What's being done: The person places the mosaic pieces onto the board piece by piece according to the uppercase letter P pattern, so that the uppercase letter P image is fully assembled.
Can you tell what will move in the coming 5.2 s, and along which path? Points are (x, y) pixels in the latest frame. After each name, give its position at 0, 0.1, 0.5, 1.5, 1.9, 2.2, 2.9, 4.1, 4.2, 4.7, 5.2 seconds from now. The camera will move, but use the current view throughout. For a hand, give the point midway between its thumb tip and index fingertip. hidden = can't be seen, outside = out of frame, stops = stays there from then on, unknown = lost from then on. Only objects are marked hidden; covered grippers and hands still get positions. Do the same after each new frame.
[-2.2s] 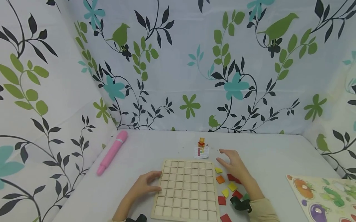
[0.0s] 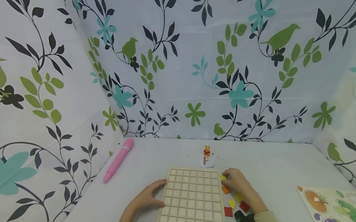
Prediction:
yellow square tile: (224, 178) (223, 178) (221, 178) (217, 174) (213, 174) (209, 173) (206, 179) stops
right hand: (218, 178) (218, 179) (215, 178) (213, 175) (207, 173) (205, 173) (202, 179) (201, 180) (201, 178) (207, 169) (217, 171)

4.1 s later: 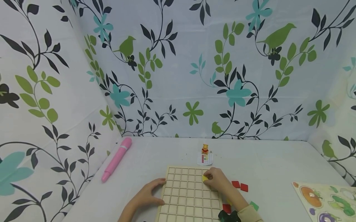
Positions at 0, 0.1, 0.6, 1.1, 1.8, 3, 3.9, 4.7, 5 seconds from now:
orange square tile: (224, 187) (224, 187) (224, 187) (224, 187) (224, 187) (225, 186) (226, 181) (221, 177) (217, 176)
right hand: (200, 178) (200, 176) (206, 167) (215, 170) (222, 176) (221, 187) (221, 181) (218, 177) (214, 176)

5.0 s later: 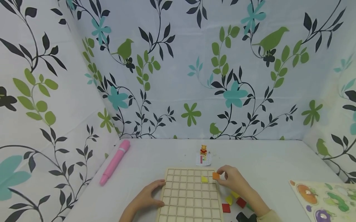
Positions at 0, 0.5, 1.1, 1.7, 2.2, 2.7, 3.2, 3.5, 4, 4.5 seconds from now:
orange square tile: (216, 176) (207, 175) (199, 174) (198, 178) stops
right hand: (213, 176) (205, 175) (196, 174) (195, 178) (195, 178) (196, 176) (201, 169) (206, 168) (218, 174) (229, 185)

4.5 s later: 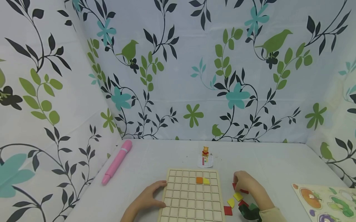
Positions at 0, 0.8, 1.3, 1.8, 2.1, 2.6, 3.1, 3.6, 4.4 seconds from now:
red square tile: (236, 186) (233, 185) (227, 176) (223, 172) (221, 172) (216, 172) (212, 172) (205, 172) (193, 174)
right hand: (231, 187) (229, 186) (221, 177) (217, 173) (215, 173) (211, 173) (206, 172) (199, 172) (189, 175)

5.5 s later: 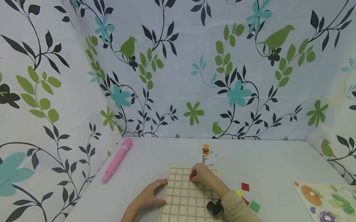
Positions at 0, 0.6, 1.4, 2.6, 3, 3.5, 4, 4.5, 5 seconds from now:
right hand: (189, 178) (188, 177) (196, 173) (217, 173) (226, 175) (231, 179) (234, 182) (240, 187) (241, 187)

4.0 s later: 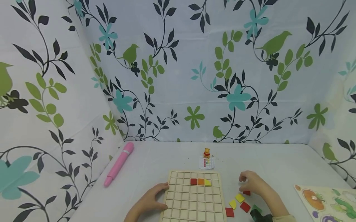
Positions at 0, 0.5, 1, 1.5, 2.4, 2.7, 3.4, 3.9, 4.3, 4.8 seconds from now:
red square tile: (247, 192) (246, 190) (245, 190) (241, 186) (236, 179) (232, 178) (224, 176) (217, 176) (213, 176) (206, 175)
right hand: (235, 186) (241, 190) (243, 190) (236, 187) (230, 179) (228, 178) (220, 177) (214, 176) (209, 176) (202, 176)

